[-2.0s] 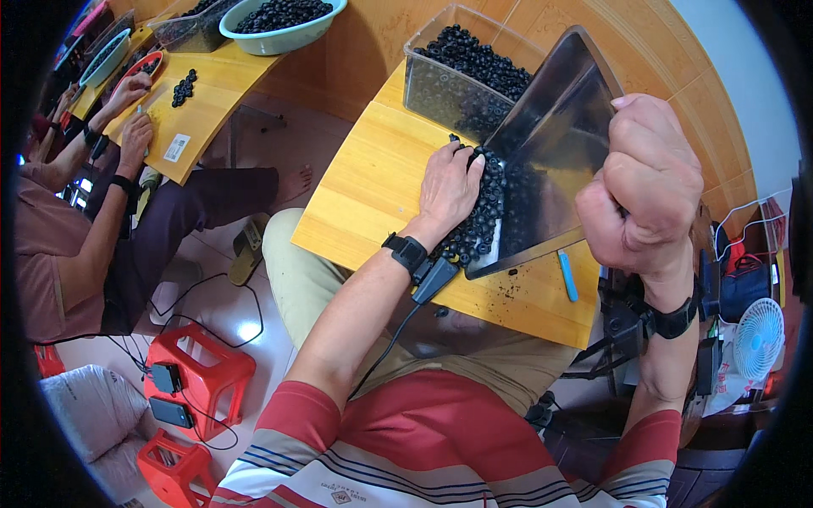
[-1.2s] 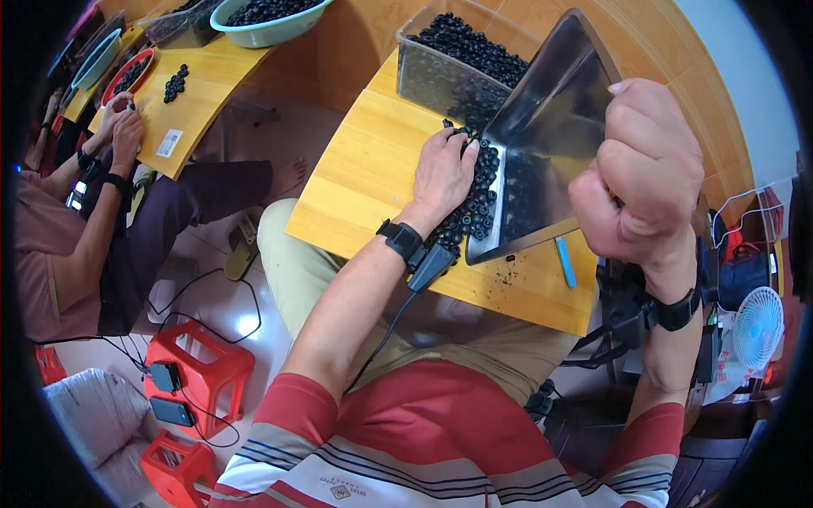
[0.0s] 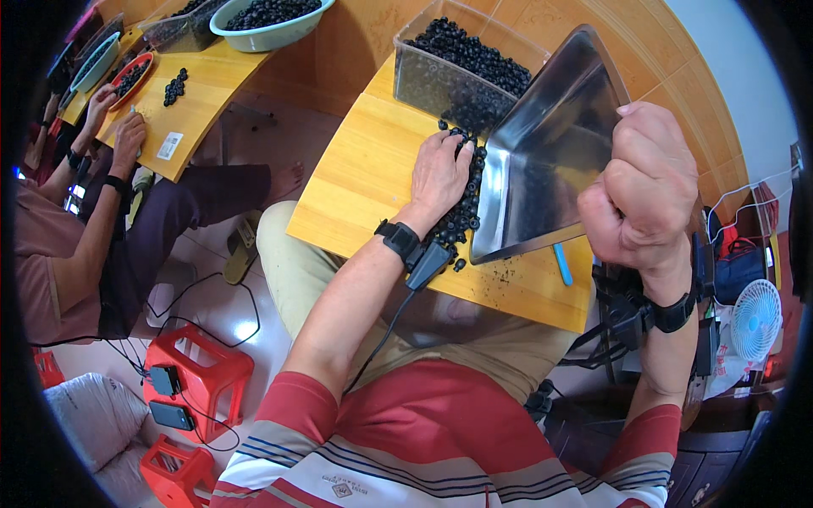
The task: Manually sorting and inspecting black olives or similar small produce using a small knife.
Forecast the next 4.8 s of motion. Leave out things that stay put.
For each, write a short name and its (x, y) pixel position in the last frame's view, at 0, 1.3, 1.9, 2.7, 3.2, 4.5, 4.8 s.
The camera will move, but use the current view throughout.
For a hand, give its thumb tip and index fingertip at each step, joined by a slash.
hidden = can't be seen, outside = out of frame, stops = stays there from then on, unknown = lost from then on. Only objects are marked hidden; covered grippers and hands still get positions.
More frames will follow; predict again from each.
stainless steel tray: (546, 155) (613, 200) (587, 200) (564, 197) (490, 228) (307, 181) (307, 181)
pile of small black round pieces: (462, 201) (452, 200) (454, 194) (448, 205) hidden (445, 216) (447, 211)
left hand: (468, 147)/(457, 138) (442, 135)/(436, 132) (461, 281)/(451, 204) (385, 243)/(364, 195) (323, 266)/(352, 249) (274, 251)/(262, 234) (275, 254)/(262, 237)
right hand: (599, 191)/(630, 198) (712, 252)/(708, 249) (705, 248)/(699, 256) (705, 241)/(695, 235) (660, 255)/(651, 252) (426, 140)/(432, 134) (434, 145)/(438, 145)

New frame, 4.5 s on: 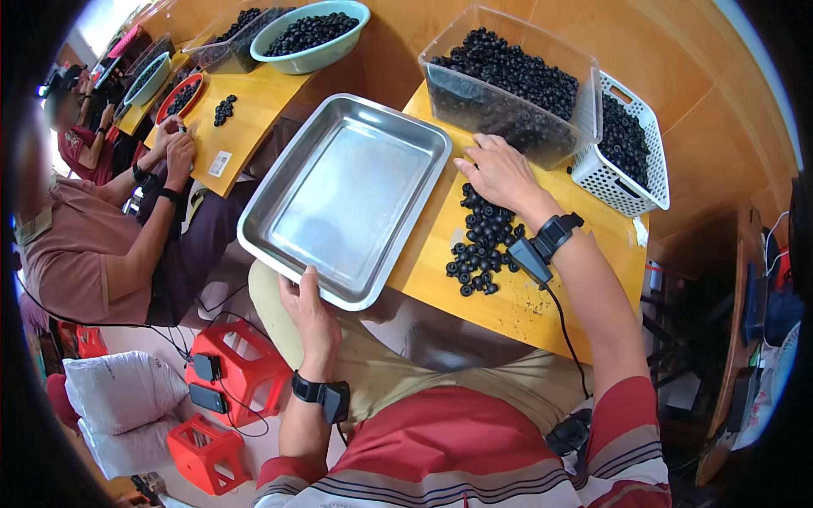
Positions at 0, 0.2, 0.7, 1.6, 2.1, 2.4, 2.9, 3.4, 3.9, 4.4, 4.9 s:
stainless steel tray: (346, 201) (346, 201) (349, 205) (369, 197) (376, 193) stops
pile of small black round pieces: (486, 239) (488, 234) (489, 233) (487, 233) (496, 220) stops
left hand: (308, 267)/(299, 249) (308, 270)/(300, 253) (308, 272)/(302, 257) (331, 261)/(328, 248) (346, 252)/(340, 241) (360, 253)/(332, 238) (317, 259)/(328, 256) (390, 266)/(385, 264) (422, 239)/(419, 236) (434, 222)/(432, 218) (437, 232)/(436, 226)
right hand: (464, 160)/(473, 153) (472, 165)/(479, 164) (466, 176)/(469, 169) (497, 188)/(496, 176) (516, 261)/(515, 249) (500, 338)/(501, 329) (509, 337)/(510, 329) (513, 339)/(513, 332) (521, 356)/(520, 344) (522, 365)/(523, 345) (526, 372)/(526, 349)

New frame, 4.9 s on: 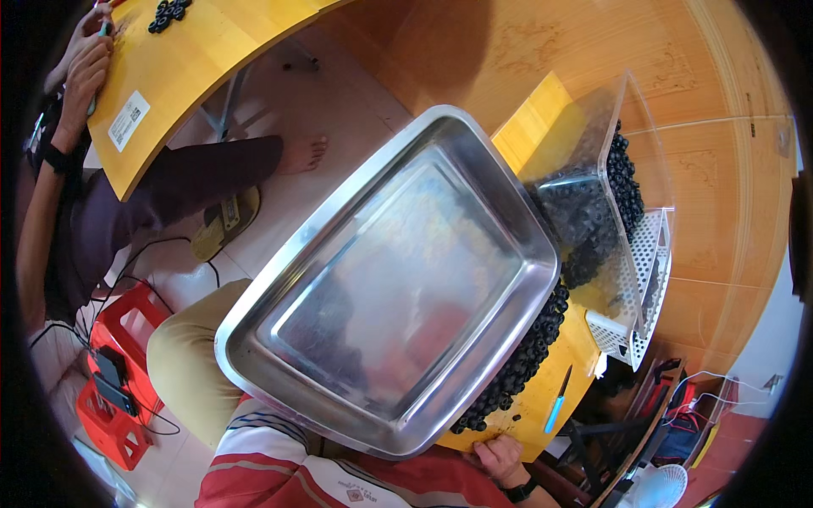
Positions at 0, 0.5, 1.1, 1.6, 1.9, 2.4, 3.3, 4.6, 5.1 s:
small knife with blue handle: (559, 399) (559, 399) (559, 399) (559, 399) (556, 388) (558, 383) (539, 448) (542, 462) (545, 469)
small black round piece: hidden hidden hidden hidden (427, 440) (490, 466) (531, 447) (536, 470) (523, 493)
left hand: (399, 253)/(398, 242) (421, 308)/(424, 296) (401, 336)/(408, 323) (377, 369)/(388, 358) (419, 438)/(422, 431) (478, 461)/(488, 452) (517, 443)/(527, 431) (522, 465)/(533, 454) (512, 480)/(515, 469)
right hand: (463, 453)/(476, 446) (462, 446)/(471, 443) (461, 442)/(471, 441) (542, 411)/(558, 410) (548, 394)/(562, 385) (553, 394)/(554, 391) (537, 458)/(543, 444) (533, 474)/(544, 453) (525, 482)/(516, 477)

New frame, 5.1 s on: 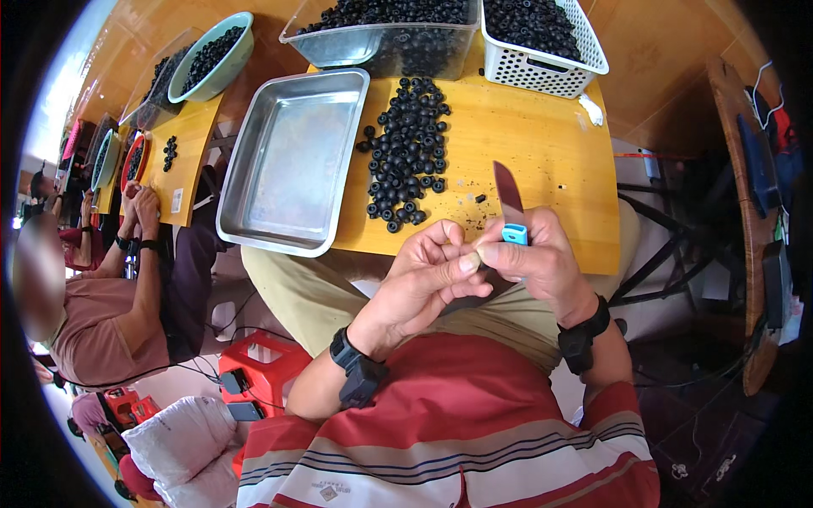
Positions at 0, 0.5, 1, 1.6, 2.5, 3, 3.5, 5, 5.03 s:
small knife with blue handle: (513, 222) (545, 202) (538, 222) (531, 226) (476, 248) (470, 255) (472, 253) (504, 228) (505, 229)
small black round piece: (481, 263) (326, 186) (274, 168) stops
small black round piece: hidden hidden hidden (442, 222) (439, 236) (441, 238) (440, 241) (276, 187) (276, 187)
left hand: (466, 254)/(464, 239) (329, 193)/(326, 174) (416, 225)/(416, 206) (435, 232)/(433, 216) (432, 237)/(441, 223) (427, 240)/(441, 219) (429, 245)/(440, 222) (377, 230)/(375, 217) (391, 238)/(389, 226)
right hand: (484, 249)/(476, 250) (520, 217)/(514, 219) (514, 233)/(509, 235) (508, 238)/(505, 239) (472, 265)/(474, 237) (467, 271)/(472, 238) (469, 269)/(473, 238) (501, 241)/(505, 224) (501, 241)/(505, 224)

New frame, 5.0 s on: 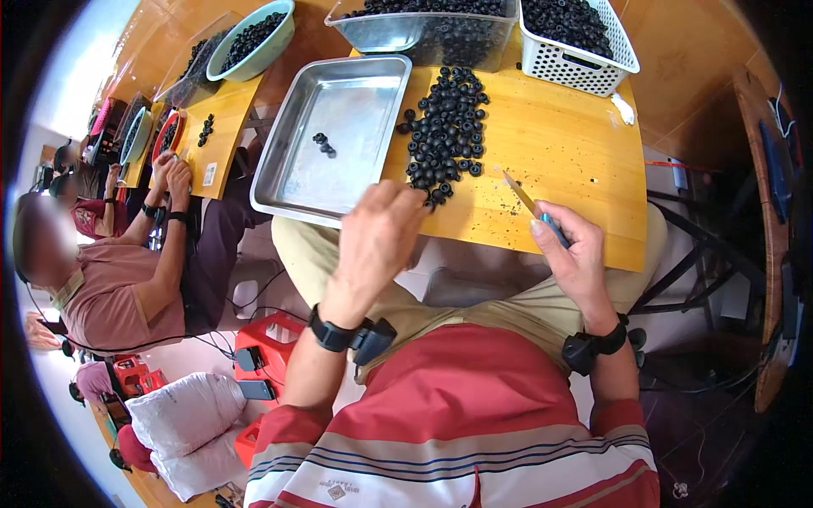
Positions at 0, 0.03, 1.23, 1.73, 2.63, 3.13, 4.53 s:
small knife with blue handle: (537, 212) (537, 212) (518, 226) (514, 223) (501, 234) (521, 217) (531, 214)
small black round piece: hidden hidden (462, 217) (468, 212) (472, 212) (466, 218) (356, 131)
left hand: (412, 208)/(411, 195) (425, 217)/(424, 205) (456, 220)/(456, 206) (456, 215)/(460, 199) (457, 217)/(469, 204) (451, 227)/(461, 207) (433, 206)/(436, 190)
right hand: (533, 225)/(537, 211) (533, 226)/(537, 211) (514, 241)/(516, 224) (509, 238)/(511, 221) (496, 249)/(502, 225) (514, 234)/(518, 213) (519, 225)/(521, 215)

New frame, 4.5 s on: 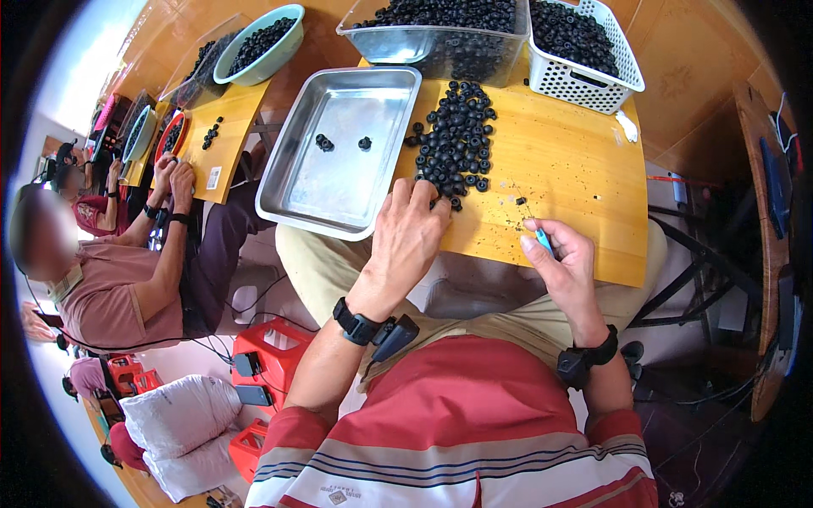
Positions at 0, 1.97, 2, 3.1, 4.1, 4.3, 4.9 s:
small knife with blue handle: (536, 230) (531, 234) (531, 234) (497, 246) (491, 227) (487, 229) (512, 211)
small black round piece: hidden (453, 228) (454, 227) (465, 221) (465, 234) (470, 248) (410, 222)
left hand: (440, 220)/(442, 204) (457, 239)/(453, 219) (456, 238)/(453, 219) (449, 230)/(455, 216) (448, 237)/(456, 225) (460, 249)/(470, 239) (402, 234)/(401, 219)
right hand: (525, 241)/(526, 230) (517, 247)/(520, 235) (517, 247)/(520, 235) (492, 262)/(499, 234) (485, 244)/(490, 222) (474, 250)/(476, 231) (498, 227)/(499, 217)

